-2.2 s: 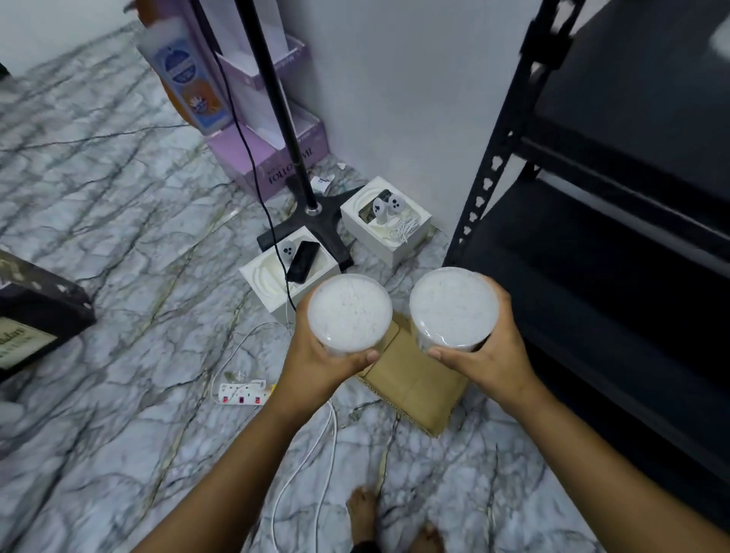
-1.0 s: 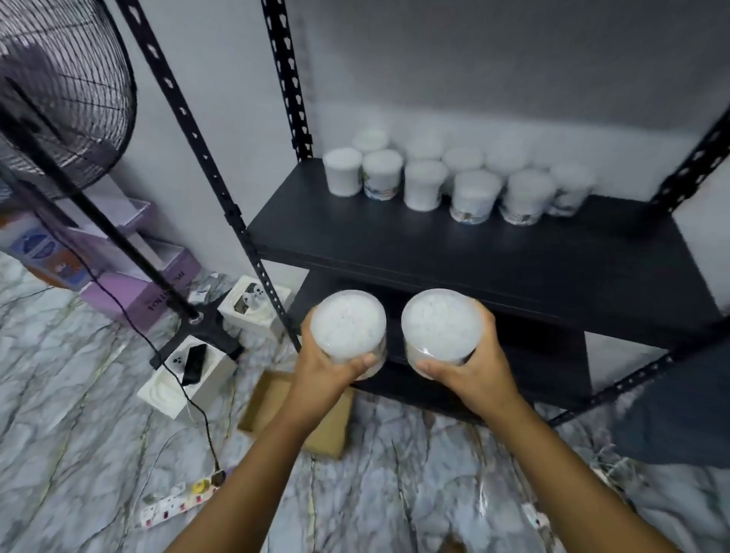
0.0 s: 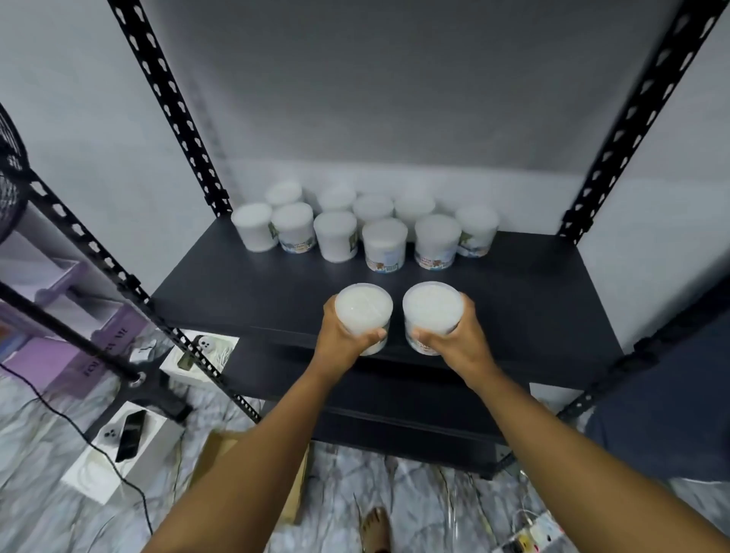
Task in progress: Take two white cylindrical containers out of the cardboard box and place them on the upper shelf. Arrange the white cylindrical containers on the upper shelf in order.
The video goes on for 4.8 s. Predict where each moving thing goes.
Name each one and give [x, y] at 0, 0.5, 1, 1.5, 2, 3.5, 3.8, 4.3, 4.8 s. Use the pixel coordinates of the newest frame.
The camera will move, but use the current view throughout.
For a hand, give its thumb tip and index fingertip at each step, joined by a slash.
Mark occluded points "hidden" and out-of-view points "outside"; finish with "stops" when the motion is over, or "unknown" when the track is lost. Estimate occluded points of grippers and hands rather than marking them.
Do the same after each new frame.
white cylindrical container: [364, 317] [350, 278] [341, 264] stops
white cylindrical container: [432, 316] [406, 277] [396, 267] [394, 263] [394, 261] [388, 257] stops
left hand: [386, 331]/[347, 293] [367, 293]/[335, 259] [355, 277]/[328, 245] [356, 275]/[328, 242] [356, 277]/[328, 244] [430, 327]/[404, 289] [453, 294]/[430, 263] [459, 255]/[438, 233] [453, 248]/[442, 220]
right hand: [411, 334]/[447, 291] [387, 293]/[417, 257] [378, 281]/[406, 250] [376, 277]/[405, 247] [377, 277]/[404, 244] [475, 331]/[493, 299] [487, 295]/[508, 267] [486, 248]/[503, 223] [473, 236]/[484, 204]

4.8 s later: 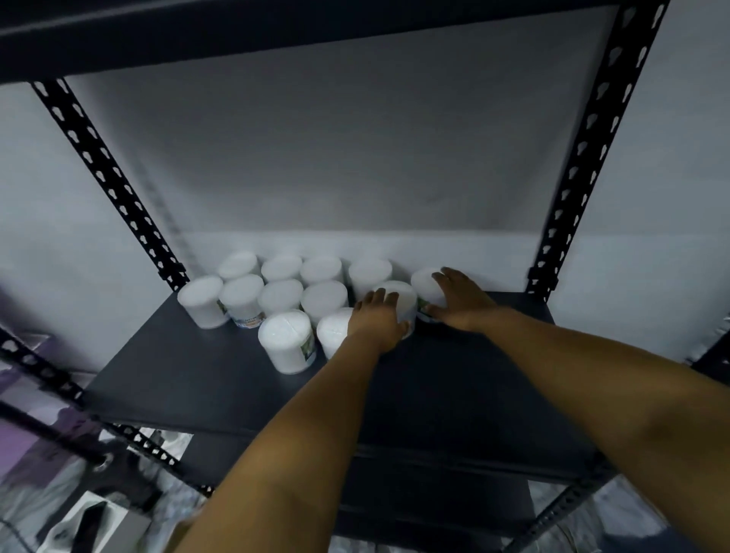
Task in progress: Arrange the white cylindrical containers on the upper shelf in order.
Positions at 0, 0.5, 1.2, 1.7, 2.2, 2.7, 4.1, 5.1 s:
white cylindrical container: [397, 306] [397, 307] [409, 321] [412, 326] stops
white cylindrical container: [431, 294] [437, 298] [455, 320] [459, 328] stops
left hand: [404, 320]/[393, 289] [400, 313]/[396, 292] [404, 328]/[406, 305] [408, 334]/[407, 308] [405, 336]/[406, 308] [416, 339]/[403, 306] [407, 335]/[406, 306] [409, 329]/[405, 306]
right hand: [425, 307]/[436, 270] [438, 302]/[436, 280] [454, 329]/[455, 306] [458, 336]/[459, 310] [462, 339]/[462, 313] [465, 344]/[463, 312] [472, 342]/[465, 311] [462, 337]/[461, 311]

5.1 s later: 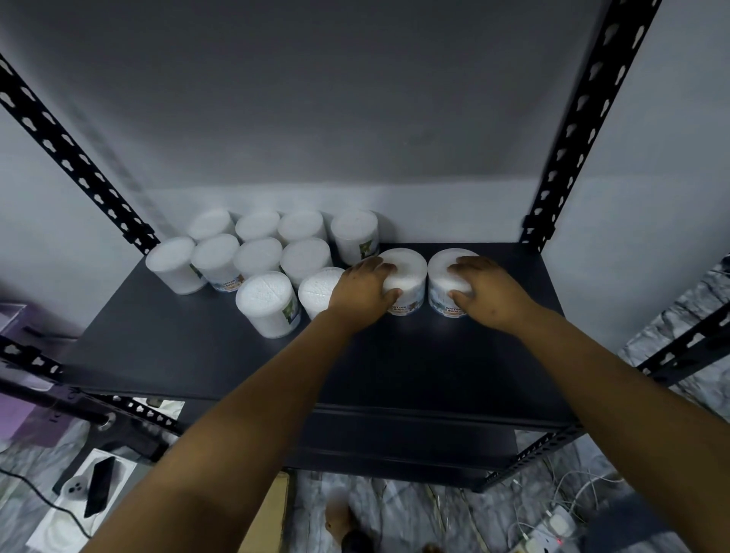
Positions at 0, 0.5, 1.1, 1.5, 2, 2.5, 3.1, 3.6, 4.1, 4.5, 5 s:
white cylindrical container: [268, 303] [268, 303] [268, 303] [278, 302] [279, 303] [281, 314] [320, 331] [373, 332] [392, 332] stops
white cylindrical container: [319, 293] [319, 293] [319, 293] [298, 304] [303, 304] [309, 312] [355, 340] [425, 339] [448, 340] [454, 337] [453, 333]
left hand: [397, 288]/[392, 263] [399, 291]/[391, 263] [335, 295]/[318, 264] [286, 306]/[270, 271] [278, 310]/[267, 274] [282, 321]/[262, 283] [325, 345]/[306, 295] [385, 348]/[366, 296] [407, 348]/[385, 296] [403, 352]/[373, 303] [399, 347]/[376, 311]
right hand: [453, 295]/[452, 266] [452, 294]/[452, 264] [352, 292]/[365, 255] [289, 316]/[315, 271] [304, 315]/[319, 272] [309, 324]/[321, 280] [351, 351]/[365, 298] [412, 353]/[428, 298] [432, 356]/[454, 305] [444, 359]/[460, 312] [452, 356]/[458, 313]

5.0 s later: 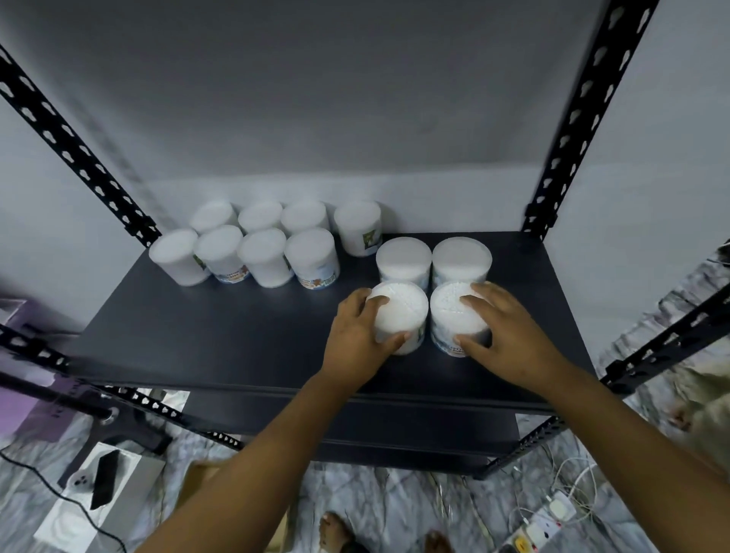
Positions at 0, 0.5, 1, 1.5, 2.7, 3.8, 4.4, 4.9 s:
left hand: [405, 334]/[382, 298] [406, 329]/[391, 305] [405, 330]/[388, 304] [410, 330]/[391, 302] [408, 328]/[391, 301] [402, 331]/[393, 306] stops

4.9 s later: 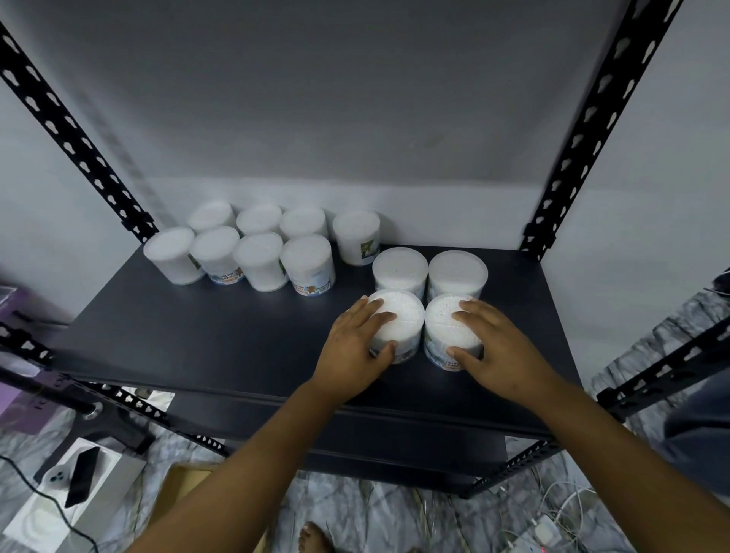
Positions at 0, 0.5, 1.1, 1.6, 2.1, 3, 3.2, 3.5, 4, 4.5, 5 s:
white cylindrical container: [453, 331] [454, 332] [430, 320] stops
white cylindrical container: [261, 262] [261, 262] [261, 262] [261, 262] [262, 261] [273, 271] [284, 277] [295, 280] stops
white cylindrical container: [308, 266] [308, 266] [308, 266] [308, 266] [302, 265] [314, 271] [325, 276] [339, 279] stops
left hand: [394, 345]/[390, 317] [395, 344]/[390, 311] [375, 326]/[364, 292] [299, 281]/[289, 256] [262, 270]/[253, 228] [273, 278]/[272, 236] [283, 284]/[280, 241] [295, 289]/[292, 243] [295, 289]/[292, 251] [293, 290]/[287, 259] [293, 292]/[288, 262]
right hand: [451, 352]/[455, 313] [451, 352]/[454, 311] [410, 319]/[417, 282] [310, 284]/[321, 253] [281, 271]/[302, 231] [289, 281]/[306, 240] [300, 288]/[314, 245] [319, 288]/[330, 244] [316, 288]/[329, 247] [329, 290]/[335, 262] [329, 290]/[339, 266]

